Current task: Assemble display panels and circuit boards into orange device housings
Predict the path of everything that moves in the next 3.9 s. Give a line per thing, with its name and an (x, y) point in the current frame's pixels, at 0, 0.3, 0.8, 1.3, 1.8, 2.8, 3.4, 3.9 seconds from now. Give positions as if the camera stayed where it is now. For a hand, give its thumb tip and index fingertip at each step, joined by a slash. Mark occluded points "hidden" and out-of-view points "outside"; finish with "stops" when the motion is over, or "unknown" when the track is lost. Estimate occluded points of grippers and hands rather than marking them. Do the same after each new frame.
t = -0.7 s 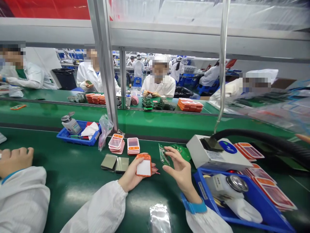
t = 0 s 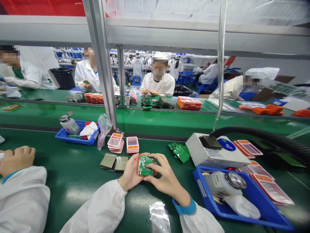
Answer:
orange and white device housing: (144, 165) (144, 165) (144, 166) (144, 165) (144, 165) (147, 167) (145, 168) (155, 159)
left hand: (141, 153)/(150, 155) (142, 154)/(149, 154) (143, 155)/(150, 154) (144, 157)/(149, 156) (145, 161)/(148, 154) (149, 164)/(150, 155) (147, 166)/(147, 155) (142, 157)/(150, 155)
right hand: (146, 175)/(145, 168) (145, 175)/(145, 168) (145, 174)/(144, 167) (145, 174)/(144, 167) (143, 176)/(142, 163) (148, 177)/(146, 159) (145, 177)/(143, 168) (159, 167)/(157, 160)

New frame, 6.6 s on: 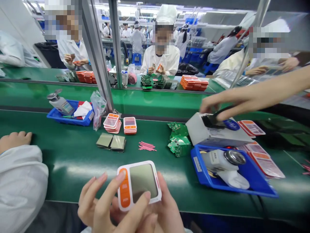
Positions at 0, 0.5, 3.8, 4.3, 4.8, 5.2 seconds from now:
orange and white device housing: (139, 185) (137, 215) (165, 204) (161, 210) (161, 212) (163, 214)
left hand: (142, 202)/(141, 193) (146, 231)/(160, 230) outside/(173, 210) outside/(179, 223) (165, 232)/outside (174, 225)/outside
right hand: (156, 173)/(116, 180) (155, 194)/(116, 205) (177, 195)/(147, 194) (175, 198)/(148, 194) (176, 198)/(150, 199) (179, 204)/(154, 200)

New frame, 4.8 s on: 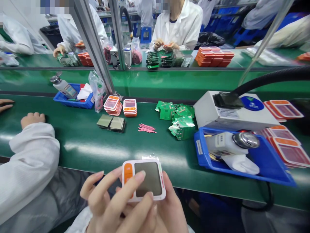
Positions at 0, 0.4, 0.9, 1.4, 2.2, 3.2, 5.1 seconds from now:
orange and white device housing: (143, 181) (143, 182) (141, 177) (134, 171) (130, 175) (132, 182) (126, 166)
left hand: (146, 197)/(151, 201) (152, 192)/(149, 206) (145, 190)/(150, 200) (139, 191)/(144, 191) (139, 194)/(140, 196) (137, 195)/(136, 208) unknown
right hand: (159, 171)/(134, 169) (160, 175)/(137, 170) (156, 171)/(140, 166) (146, 174)/(139, 168) (142, 174)/(135, 167) (144, 175)/(131, 172) (140, 156)/(123, 157)

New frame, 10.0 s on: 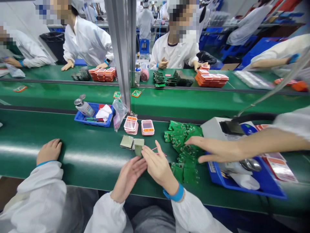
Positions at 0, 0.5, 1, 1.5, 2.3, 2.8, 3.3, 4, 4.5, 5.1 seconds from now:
dark square display panel: (139, 149) (165, 177) (147, 176) (157, 178) (179, 199) (185, 216) (193, 220) (191, 219) (191, 222) (187, 226)
left hand: (132, 161)/(142, 159) (146, 168)/(159, 167) (145, 164)/(152, 160) (156, 175)/(163, 164) (181, 220)/(188, 184) outside/(191, 188) outside/(201, 202) outside/(204, 206) outside/(211, 221) outside/(198, 231)
right hand: (149, 162)/(140, 154) (174, 179)/(168, 172) (173, 189)/(168, 178) (181, 172)/(179, 160) (208, 184)/(215, 175) (198, 195)/(205, 190) (203, 209)/(202, 216) (200, 205)/(200, 215) (195, 210)/(193, 211) (199, 217)/(205, 230)

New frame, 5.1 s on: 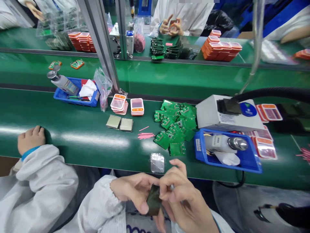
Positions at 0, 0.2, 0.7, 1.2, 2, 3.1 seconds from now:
dark square display panel: (155, 200) (151, 198) (144, 195) (150, 197) (152, 197) (126, 157)
clear protective film: hidden (159, 197) (164, 204) (186, 216) (206, 195) (157, 162)
left hand: (146, 219)/(165, 203) (144, 205)/(173, 203) (133, 182)/(168, 191) (139, 181)/(181, 182) (135, 222)/(176, 179) (120, 166)/(135, 141)
right hand: (169, 191)/(171, 204) (169, 193)/(175, 212) (181, 194)/(202, 219) (201, 190)/(223, 202) (210, 167)/(232, 179) (167, 159)/(165, 161)

